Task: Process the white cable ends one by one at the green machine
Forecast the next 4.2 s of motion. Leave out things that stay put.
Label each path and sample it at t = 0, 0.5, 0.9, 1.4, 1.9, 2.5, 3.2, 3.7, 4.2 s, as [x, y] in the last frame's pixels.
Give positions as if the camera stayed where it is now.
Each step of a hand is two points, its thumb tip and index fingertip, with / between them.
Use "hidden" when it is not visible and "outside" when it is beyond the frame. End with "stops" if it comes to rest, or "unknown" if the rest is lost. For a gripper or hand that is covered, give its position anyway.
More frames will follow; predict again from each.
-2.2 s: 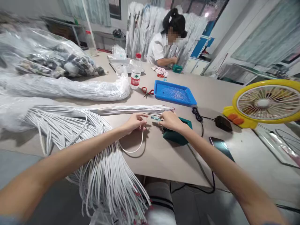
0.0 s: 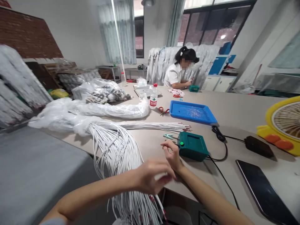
white cable: hidden hidden [151, 166] [133, 141] [123, 128] hidden hidden hidden hidden
white cable: hidden hidden hidden hidden hidden hidden [153, 172] [152, 170] [150, 163]
left hand: [170, 178]/[174, 181] [183, 214]/[186, 215] [193, 209]/[192, 212] unknown
right hand: [165, 145]/[161, 146] [162, 148]/[158, 151] [162, 148]/[158, 150] [162, 149]/[157, 150] [161, 151]/[156, 152] [159, 153]/[154, 154] [161, 147]/[158, 145] [165, 139]/[160, 140] [166, 139]/[163, 141]

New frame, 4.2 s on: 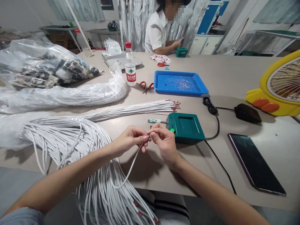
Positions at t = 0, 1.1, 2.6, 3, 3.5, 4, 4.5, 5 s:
left hand: [151, 138]/[147, 145] [148, 138]/[145, 139] [147, 136]/[145, 138] [149, 137]/[145, 140] stops
right hand: [149, 131]/[146, 134] [148, 133]/[147, 128] [148, 131]/[148, 125] [148, 132]/[146, 125] [148, 132]/[146, 130] [148, 132]/[147, 130] [153, 129]/[147, 128] [151, 132]/[145, 133]

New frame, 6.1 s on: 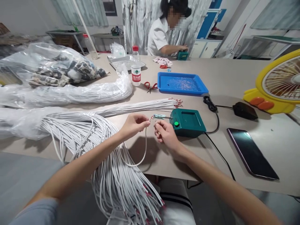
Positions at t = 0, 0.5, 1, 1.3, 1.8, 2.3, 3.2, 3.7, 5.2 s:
white cable: [141, 162] [136, 168] [137, 167] [135, 166] [140, 170] [139, 161] [141, 153] [141, 157] [143, 170]
left hand: [151, 122]/[149, 124] [153, 128]/[150, 131] [152, 129]/[152, 131] [151, 128]/[152, 129] [155, 132]/[153, 135] [150, 131]/[154, 132] [151, 121]/[151, 116] [152, 121]/[152, 115] [160, 126]/[157, 125]
right hand: [155, 123]/[155, 128] [156, 126]/[150, 123] [157, 125]/[153, 125] [155, 127]/[152, 126] [157, 130]/[154, 131] [156, 127]/[161, 132] [160, 120]/[163, 121] [161, 121]/[164, 118] [156, 129]/[150, 131]

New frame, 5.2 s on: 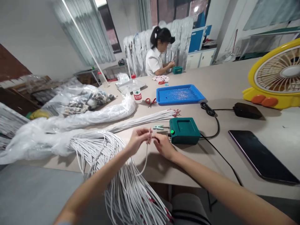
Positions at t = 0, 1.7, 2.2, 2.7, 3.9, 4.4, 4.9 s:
white cable: [142, 172] hidden hidden hidden [126, 124] hidden hidden
right hand: [155, 137]/[150, 140] [156, 143]/[150, 144] [151, 152]/[149, 156] [152, 146]/[149, 147] [154, 142]/[151, 144] [154, 140]/[151, 143] [156, 132]/[155, 129]

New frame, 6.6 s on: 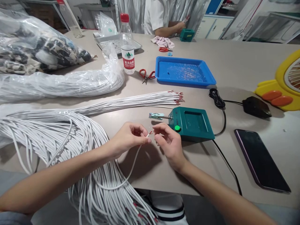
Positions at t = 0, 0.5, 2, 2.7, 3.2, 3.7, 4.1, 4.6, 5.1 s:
white cable: [127, 179] [128, 179] [126, 184] [126, 184] [126, 184] [128, 184] [129, 185] [126, 184] [129, 182]
left hand: [155, 141]/[146, 139] [155, 144]/[148, 142] [154, 138]/[151, 143] [154, 138]/[153, 144] [154, 138]/[152, 144] [155, 139]/[153, 144] [156, 142]/[154, 145] [154, 136]/[152, 140] [155, 140]/[152, 145]
right hand: [155, 134]/[152, 129] [151, 136]/[153, 140] [153, 135]/[151, 129] [154, 136]/[154, 137] [153, 137]/[153, 133] [158, 137]/[154, 133] [153, 134]/[154, 139] [157, 131]/[153, 133] [152, 134]/[152, 139]

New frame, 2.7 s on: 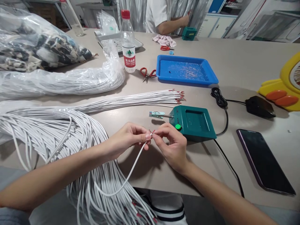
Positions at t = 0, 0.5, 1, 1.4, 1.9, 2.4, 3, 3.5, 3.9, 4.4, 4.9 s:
white cable: [125, 183] [124, 183] [127, 182] [128, 184] [125, 183] [127, 181] [128, 182] [121, 177] [127, 167] [123, 171] [118, 171]
left hand: [154, 137]/[153, 143] [153, 136]/[152, 143] [155, 138]/[152, 143] [156, 140]/[154, 144] [154, 134]/[152, 139] [155, 139]/[152, 143] [158, 144]/[150, 146] [145, 135]/[149, 140] [147, 124]/[147, 123] [145, 123]/[147, 115] [142, 126]/[147, 119]
right hand: [154, 135]/[154, 136] [153, 135]/[153, 131] [158, 135]/[154, 131] [153, 132]/[154, 138] [157, 129]/[153, 131] [152, 133]/[152, 137] [152, 136]/[153, 142] [151, 143]/[153, 149] [156, 124]/[156, 120] [157, 119]/[156, 113] [148, 118]/[145, 117]

